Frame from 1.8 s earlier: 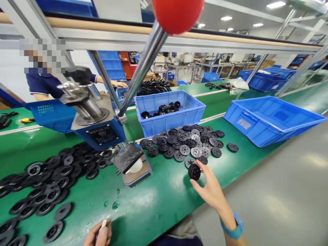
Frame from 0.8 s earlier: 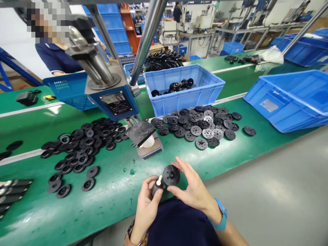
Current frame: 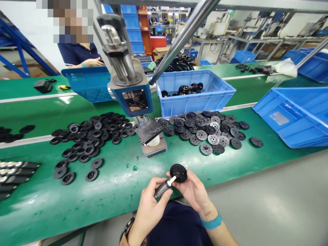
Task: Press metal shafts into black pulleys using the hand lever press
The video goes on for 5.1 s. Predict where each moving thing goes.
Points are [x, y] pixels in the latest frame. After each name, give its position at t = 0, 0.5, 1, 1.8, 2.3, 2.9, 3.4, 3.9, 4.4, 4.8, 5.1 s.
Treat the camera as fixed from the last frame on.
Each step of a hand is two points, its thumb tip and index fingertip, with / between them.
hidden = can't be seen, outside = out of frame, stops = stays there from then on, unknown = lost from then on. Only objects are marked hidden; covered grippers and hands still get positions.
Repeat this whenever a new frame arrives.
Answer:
black perforated pulley disc: [178, 173] [176, 177] [178, 182] [166, 193] [112, 203] [102, 211] [143, 187] [155, 185] [158, 190] [157, 193] [158, 193]
dark shaft with white tip: [163, 187] [162, 189] [163, 193] [159, 195] [112, 202] [103, 210] [144, 185] hidden hidden hidden hidden
black pulley half with hub: [97, 163] [97, 163] [97, 163] [97, 163] [97, 163] [108, 166] [153, 177] [157, 183] [161, 186] [159, 190] [161, 190]
left hand: [168, 189]/[167, 184] [167, 191]/[166, 186] [167, 195]/[166, 191] [163, 196]/[164, 195] [116, 206]/[123, 196] [103, 214]/[110, 201] [145, 189]/[147, 178] [160, 187]/[161, 177] [162, 189]/[165, 182] [162, 191]/[166, 186] [162, 192]/[166, 188]
right hand: [186, 170]/[175, 167] [182, 189]/[175, 167] [186, 196]/[174, 172] [167, 210]/[157, 180] [116, 178]/[113, 169] [108, 171]/[102, 162] [154, 184]/[154, 168] [160, 193]/[158, 174] [165, 198]/[159, 177] [163, 203]/[154, 182] [162, 201]/[155, 182]

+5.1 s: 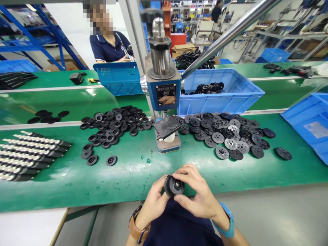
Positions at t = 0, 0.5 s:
black pulley half with hub: [177, 184] [174, 191]
left hand: [175, 187]/[179, 184] [175, 194]/[177, 194]
right hand: [176, 195]/[171, 176] [179, 201]/[168, 181]

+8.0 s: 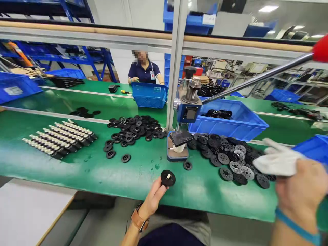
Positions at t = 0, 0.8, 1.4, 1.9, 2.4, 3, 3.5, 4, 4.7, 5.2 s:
black perforated pulley disc: [168, 178] [174, 212] [162, 211] [164, 205] [167, 200] hidden hidden [172, 193] [171, 212] [179, 189]
dark shaft with white tip: [168, 176] [174, 211] [163, 210] [165, 205] [167, 200] hidden hidden [173, 193] [171, 212] [173, 201]
white cloth: [277, 160] [192, 202] [189, 201] [177, 205] [186, 197] [171, 188] [172, 190] [187, 194] [198, 204] [178, 196]
left hand: [164, 185]/[169, 179] [176, 216]/[176, 210] [159, 217]/[165, 210] unknown
right hand: [283, 161]/[280, 162] [190, 196]/[190, 200] [188, 192]/[186, 197] [174, 206]/[172, 202] [186, 192]/[184, 186] [173, 188]/[172, 193] [174, 189]/[173, 194] [189, 185]/[188, 188] [202, 203]/[198, 199] [181, 191]/[180, 198]

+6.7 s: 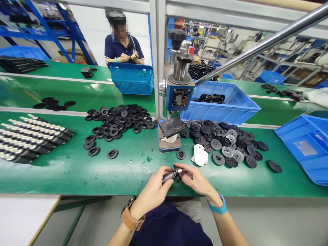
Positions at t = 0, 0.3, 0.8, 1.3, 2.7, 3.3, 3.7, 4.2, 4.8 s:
black perforated pulley disc: [177, 172] [171, 167] [170, 173] [167, 185] [166, 192] [166, 193] [180, 185] stops
dark shaft with white tip: [170, 176] [164, 172] [167, 174] hidden hidden hidden [170, 187] [175, 187] [173, 187]
black pulley half with hub: [180, 155] [181, 155] [178, 170] [173, 185] [172, 192] [172, 192] [184, 185] [185, 184] [182, 183]
left hand: [171, 179]/[173, 172] [168, 174]/[167, 166] [170, 176]/[170, 168] [170, 186]/[171, 178] [169, 190]/[173, 186] [168, 189]/[170, 193] [174, 188]/[177, 184] stops
right hand: [180, 172]/[174, 165] [178, 157]/[180, 149] [178, 176]/[177, 160] [172, 194]/[166, 176] [172, 202]/[164, 187] [172, 203]/[165, 184] [192, 184]/[172, 166] [189, 176]/[170, 170] [188, 172]/[170, 169]

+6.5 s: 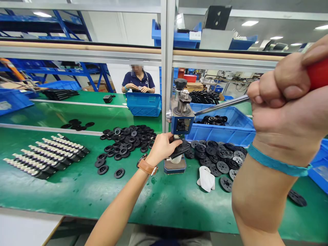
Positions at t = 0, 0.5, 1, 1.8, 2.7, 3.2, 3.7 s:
press lever with red knob: [251, 98] hidden hidden [247, 94] [248, 98] [238, 125] [229, 149]
left hand: [181, 140]/[179, 142] [180, 141]/[178, 142] [180, 141]/[178, 144] [153, 170]/[154, 162] [179, 141]/[177, 143] stops

